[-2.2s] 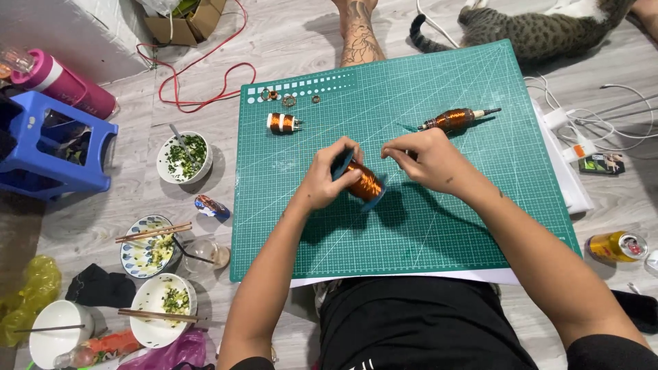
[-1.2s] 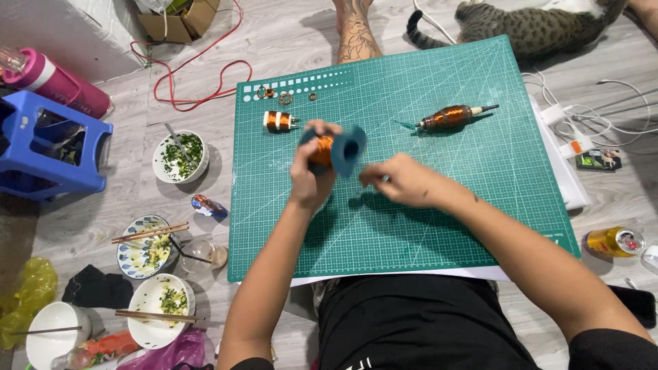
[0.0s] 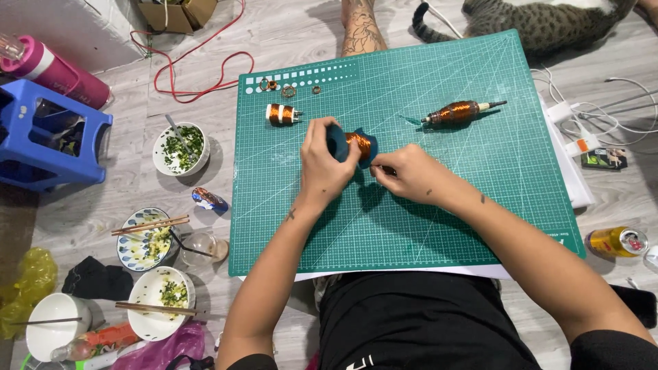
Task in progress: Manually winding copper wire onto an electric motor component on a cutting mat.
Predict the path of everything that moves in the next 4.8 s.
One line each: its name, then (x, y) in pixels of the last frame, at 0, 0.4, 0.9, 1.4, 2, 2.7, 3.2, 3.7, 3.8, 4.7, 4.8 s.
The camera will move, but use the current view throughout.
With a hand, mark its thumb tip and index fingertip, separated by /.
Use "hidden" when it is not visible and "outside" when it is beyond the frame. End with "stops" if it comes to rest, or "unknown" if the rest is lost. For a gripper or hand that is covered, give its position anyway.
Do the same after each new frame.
blue spool of copper wire: (353, 146) (357, 154) (357, 148) (354, 150) (311, 131) (277, 128) (334, 151) (325, 156) (328, 156) (359, 169) (357, 167)
left hand: (354, 142)/(338, 127) (365, 159)/(359, 130) (375, 168)/(360, 136) (368, 169)/(356, 160) (337, 140)/(334, 135) (307, 137)/(299, 131) (350, 175)/(348, 164) (352, 176)/(348, 155) (354, 163)/(353, 155) (349, 157)/(365, 135) (337, 150)/(365, 126)
right hand: (377, 168)/(379, 177) (388, 163)/(384, 165) (396, 152)/(390, 153) (405, 136)/(399, 139) (405, 126)/(400, 125) (426, 99)/(415, 98) (373, 170)/(362, 149) (380, 145)/(374, 147) (380, 147)/(375, 147) (398, 129)/(392, 131) (393, 139)/(383, 142)

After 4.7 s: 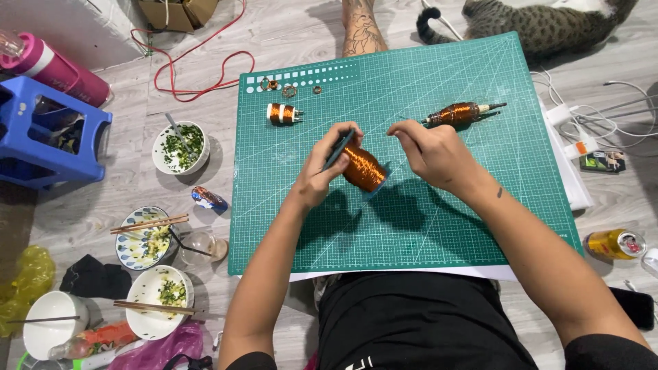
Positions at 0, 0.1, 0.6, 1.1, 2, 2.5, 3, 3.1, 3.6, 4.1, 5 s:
blue spool of copper wire: (360, 168) (358, 165) (358, 171) (340, 170) (350, 173) (365, 143) (369, 154) (369, 157) (348, 154) (343, 150) (355, 157)
left hand: (350, 156)/(365, 134) (338, 148)/(366, 124) (355, 158)/(360, 140) (344, 159)/(345, 139) (344, 158)/(364, 141) (354, 147)/(349, 127) (387, 169)/(376, 137) (391, 173)/(378, 142) (365, 149)/(364, 139) (351, 141)/(353, 134) (375, 158)/(371, 145)
right hand: (399, 128)/(392, 130) (394, 138)/(384, 141) (393, 155)/(383, 165) (377, 174)/(362, 181) (379, 166)/(364, 172) (390, 135)/(380, 159) (390, 139)/(382, 161) (386, 141)/(382, 164) (394, 150)/(381, 144) (383, 151)/(385, 151) (397, 129)/(401, 150)

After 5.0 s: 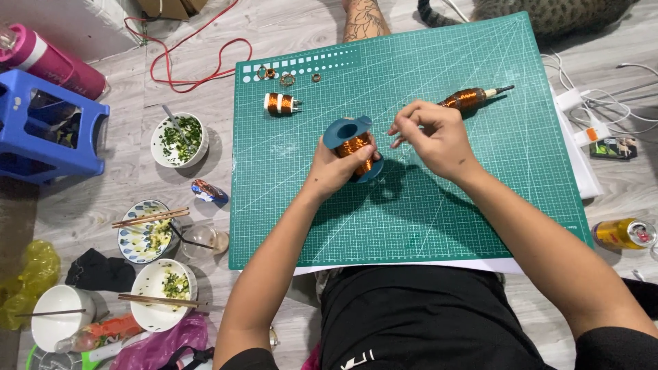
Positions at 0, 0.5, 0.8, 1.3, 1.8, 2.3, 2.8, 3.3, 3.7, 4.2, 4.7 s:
blue spool of copper wire: (354, 149) (361, 150) (359, 150) (362, 152) (349, 153) (302, 146) (281, 150) (358, 168) (337, 159) (344, 145) (340, 113)
left hand: (375, 149)/(370, 135) (384, 158)/(378, 141) (382, 161)/(376, 141) (384, 162)/(379, 143) (368, 155)/(366, 143) (327, 150)/(323, 142) (302, 156)/(298, 152) (379, 190)/(349, 192) (359, 167)/(351, 159) (349, 162)/(345, 131) (328, 101)/(322, 96)
right hand: (398, 118)/(402, 141) (411, 113)/(385, 103) (391, 121)/(386, 104) (406, 113)/(403, 131) (401, 121)/(406, 124) (387, 168)/(413, 192) (431, 194)/(457, 215) (378, 188)/(376, 197) (381, 185)/(408, 203) (385, 181)/(408, 199) (376, 151)/(377, 160)

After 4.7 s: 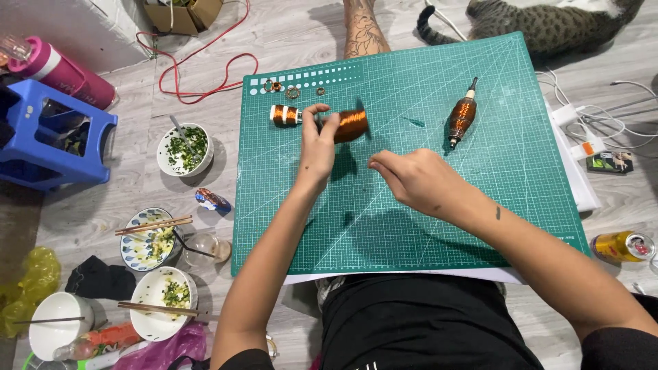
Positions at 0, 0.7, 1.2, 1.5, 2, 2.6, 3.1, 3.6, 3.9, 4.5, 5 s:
blue spool of copper wire: (347, 124) (369, 185) (370, 212) (349, 173) (348, 178) (360, 165) (384, 180) (376, 136) (392, 133) (384, 139) (374, 137)
copper-wound motor armature with shaft: (462, 117) (462, 117) (462, 117) (462, 117) (462, 117) (462, 133) (456, 137) (442, 134) stops
left hand: (335, 113)/(329, 108) (347, 162)/(358, 168) (360, 203)/(361, 205) (327, 163)/(329, 167) (323, 170)/(327, 174) (338, 158)/(339, 161) (377, 168)/(375, 170) (348, 127)/(360, 131) (394, 138)/(372, 131) (398, 165)/(383, 125) (391, 153)/(369, 127)
right hand: (381, 160)/(381, 169) (386, 163)/(374, 163) (395, 189)/(389, 200) (371, 225)/(364, 234) (371, 220)/(361, 226) (375, 196)/(381, 201) (398, 162)/(391, 159) (391, 159)/(404, 172) (391, 135)/(413, 161) (395, 151)/(396, 156) (429, 123)/(419, 122)

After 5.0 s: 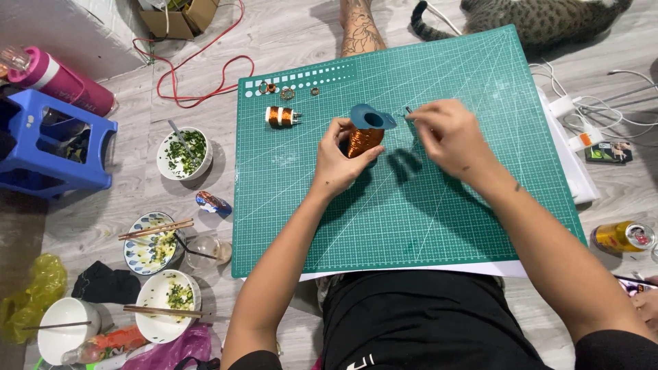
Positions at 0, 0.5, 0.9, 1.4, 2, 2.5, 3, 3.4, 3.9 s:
blue spool of copper wire: (366, 136) (354, 130) (319, 115) (132, 113) (269, 144) (355, 131) (364, 139) (378, 162) (345, 137)
copper-wound motor armature with shaft: (419, 125) (436, 136) (438, 113) (472, 96) stops
left hand: (384, 150)/(362, 126) (375, 141)/(350, 123) (339, 120)/(312, 108) (161, 98)/(116, 105) (295, 150)/(262, 127) (373, 148)/(354, 117) (369, 138)/(357, 115) (365, 151)/(382, 137) (322, 127)/(330, 131)
right hand: (420, 119)/(410, 119) (453, 155)/(457, 145) (455, 124)/(451, 110) (490, 107)/(486, 81) (402, 135)/(393, 95) (380, 155)/(368, 151) (388, 147)/(382, 145) (396, 127)/(392, 128) (372, 164)/(371, 164)

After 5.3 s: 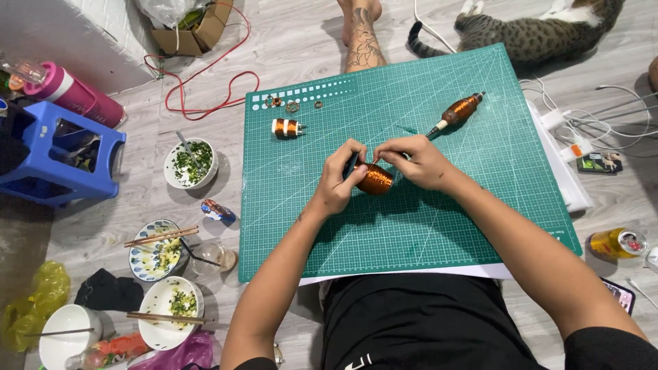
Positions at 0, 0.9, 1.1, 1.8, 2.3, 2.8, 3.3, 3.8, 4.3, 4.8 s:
blue spool of copper wire: (372, 178) (366, 180) (352, 163) (360, 174) (364, 184) (348, 161) (342, 157) (357, 177) (352, 157) (358, 151)
copper-wound motor armature with shaft: (460, 111) (440, 126) (435, 129) (429, 140) (440, 152) (434, 143) (426, 137) stops
left hand: (367, 166)/(364, 164) (357, 166)/(358, 165) (329, 150)/(338, 150) (341, 159)/(346, 160) (358, 170)/(358, 171) (337, 155)/(336, 153) (326, 147)/(324, 149) (353, 167)/(352, 168) (336, 150)/(336, 147) (354, 149)/(353, 143)
right hand: (384, 153)/(372, 157) (386, 147)/(374, 147) (383, 173)/(379, 178) (380, 171)/(379, 177) (381, 146)/(372, 148) (370, 177)/(362, 180) (363, 186)/(360, 187) (376, 162)/(366, 162) (374, 174)/(376, 178) (365, 178)/(370, 177)

